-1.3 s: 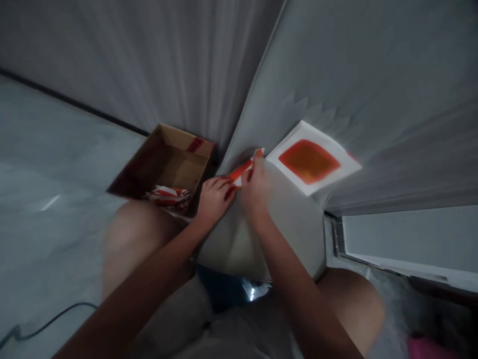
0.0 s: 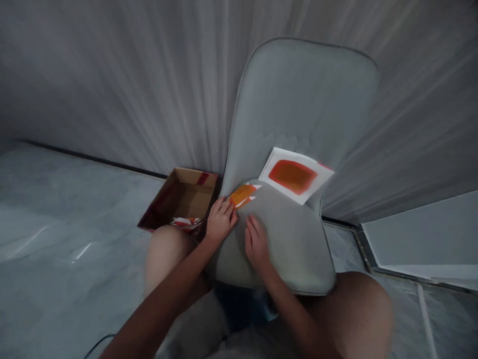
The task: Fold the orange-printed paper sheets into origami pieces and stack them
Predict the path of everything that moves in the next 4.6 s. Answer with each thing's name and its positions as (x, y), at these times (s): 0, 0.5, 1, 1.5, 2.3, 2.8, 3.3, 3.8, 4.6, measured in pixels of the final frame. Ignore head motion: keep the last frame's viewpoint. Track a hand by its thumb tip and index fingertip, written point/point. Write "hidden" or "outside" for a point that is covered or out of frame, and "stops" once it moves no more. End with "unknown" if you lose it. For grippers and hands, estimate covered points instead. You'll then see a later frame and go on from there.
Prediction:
orange-printed paper sheet: (294, 176) (294, 176) (294, 176) (294, 176) (294, 176) (289, 175) (294, 172) (298, 173) (299, 163)
left hand: (233, 213)/(236, 204) (252, 206)/(256, 193) (253, 209)/(254, 193) (251, 205)/(253, 191) (230, 250)/(236, 237) (232, 257)/(239, 242) stops
right hand: (246, 229)/(242, 217) (300, 294)/(294, 279) (300, 287)/(293, 275) (300, 285)/(293, 275) (303, 205)/(297, 197) (300, 163)/(303, 155) (307, 154)/(308, 156) (320, 160)/(314, 162) (321, 161)/(311, 158)

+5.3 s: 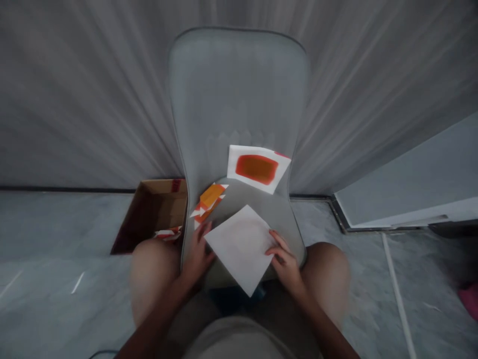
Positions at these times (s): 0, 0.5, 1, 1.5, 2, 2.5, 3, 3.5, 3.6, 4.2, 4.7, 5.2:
orange-printed paper sheet: (243, 247) (240, 246) (233, 240) (234, 243) (234, 247) (250, 242) (244, 239) (237, 249) (237, 248) (240, 238) stops
left hand: (215, 244)/(211, 222) (215, 247)/(225, 239) (210, 248)/(215, 239) (213, 252)/(216, 239) (217, 260)/(220, 247) (236, 237)/(239, 236) (220, 250)/(228, 246) (212, 259)/(221, 257) (212, 259)/(222, 255) (221, 240)/(220, 227) (231, 248)/(234, 236) (230, 246)/(232, 231)
right hand: (272, 253)/(266, 257) (275, 249)/(266, 240) (273, 256)/(262, 241) (266, 250)/(264, 234) (253, 253)/(265, 233) (236, 260)/(264, 234) (275, 245)/(271, 237) (264, 249)/(255, 237) (264, 251)/(254, 244) (262, 240)/(263, 244) (254, 247)/(253, 234) (252, 246)/(253, 230)

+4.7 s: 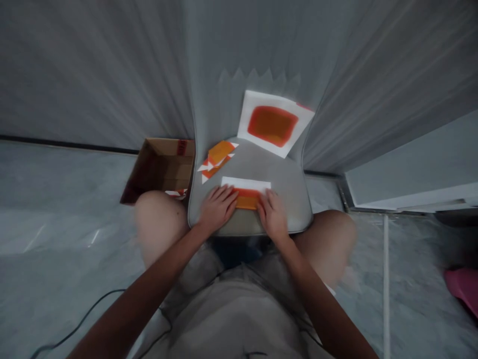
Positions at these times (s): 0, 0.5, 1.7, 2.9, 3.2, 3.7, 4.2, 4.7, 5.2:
left hand: (236, 202)/(239, 192) (235, 201)/(238, 188) (235, 200)/(237, 186) (231, 199)/(233, 183) (229, 200)/(230, 184) (229, 199)/(229, 183) (234, 205)/(240, 189) (226, 220)/(230, 201) (222, 221)/(225, 203)
right hand: (259, 204)/(259, 192) (257, 203)/(259, 190) (257, 203)/(260, 189) (257, 204)/(260, 188) (265, 205)/(266, 190) (240, 219)/(248, 200) (255, 220)/(266, 202) stops

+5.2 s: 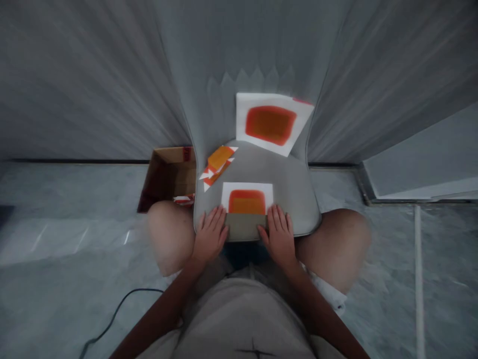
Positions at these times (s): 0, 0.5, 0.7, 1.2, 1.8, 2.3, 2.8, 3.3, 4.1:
orange-printed paper sheet: (247, 198) (247, 199) (248, 202) (248, 204) (253, 211) (252, 222) (254, 224) (252, 199) (254, 193)
left hand: (226, 227)/(227, 209) (234, 214)/(238, 203) (233, 216)/(238, 207) (237, 220)/(239, 208) (236, 225)/(237, 211) (236, 246)/(242, 235) (233, 239)/(243, 234) (232, 211)/(238, 207) (247, 206)/(251, 194)
right hand: (259, 226)/(268, 206) (260, 220)/(261, 201) (262, 216)/(262, 202) (261, 220)/(259, 209) (264, 225)/(264, 211) (268, 241)/(263, 226) (276, 237)/(266, 230) (274, 212)/(267, 205) (272, 190)/(273, 179)

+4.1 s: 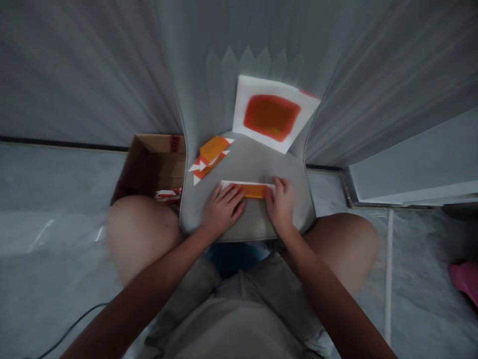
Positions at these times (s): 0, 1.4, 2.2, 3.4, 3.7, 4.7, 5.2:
left hand: (242, 204)/(247, 191) (242, 200)/(243, 180) (243, 200)/(242, 180) (241, 202)/(234, 180) (240, 200)/(230, 178) (228, 212)/(226, 193) (225, 213)/(223, 192)
right hand: (269, 188)/(271, 177) (250, 204)/(253, 189) (249, 205)/(254, 189) (253, 210)/(266, 191) (252, 208)/(265, 190) (254, 210)/(266, 190) (256, 192)/(261, 183)

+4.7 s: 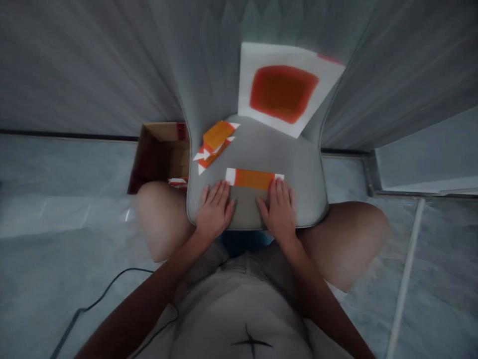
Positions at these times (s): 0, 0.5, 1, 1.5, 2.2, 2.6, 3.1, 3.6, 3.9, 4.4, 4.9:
orange-printed paper sheet: (255, 179) (253, 178) (255, 172) (251, 181) (257, 188) (258, 191) (257, 188) stops
left hand: (232, 201)/(231, 182) (230, 202)/(227, 181) (230, 202)/(224, 181) (236, 186)/(230, 176) (235, 202)/(238, 196) (237, 207)/(242, 196) (239, 200)/(241, 197) (238, 193)/(241, 182) (252, 210)/(265, 200) (251, 217)/(264, 202) (253, 216)/(259, 198)
right hand: (259, 200)/(273, 179) (262, 181)/(268, 171) (266, 178)/(271, 164) (266, 188)/(269, 172) (274, 197)/(274, 188) (278, 209)/(271, 204) (277, 203)/(272, 198) (271, 190)/(271, 190) (270, 189)/(270, 185) (266, 205)/(265, 190) (268, 207)/(271, 189)

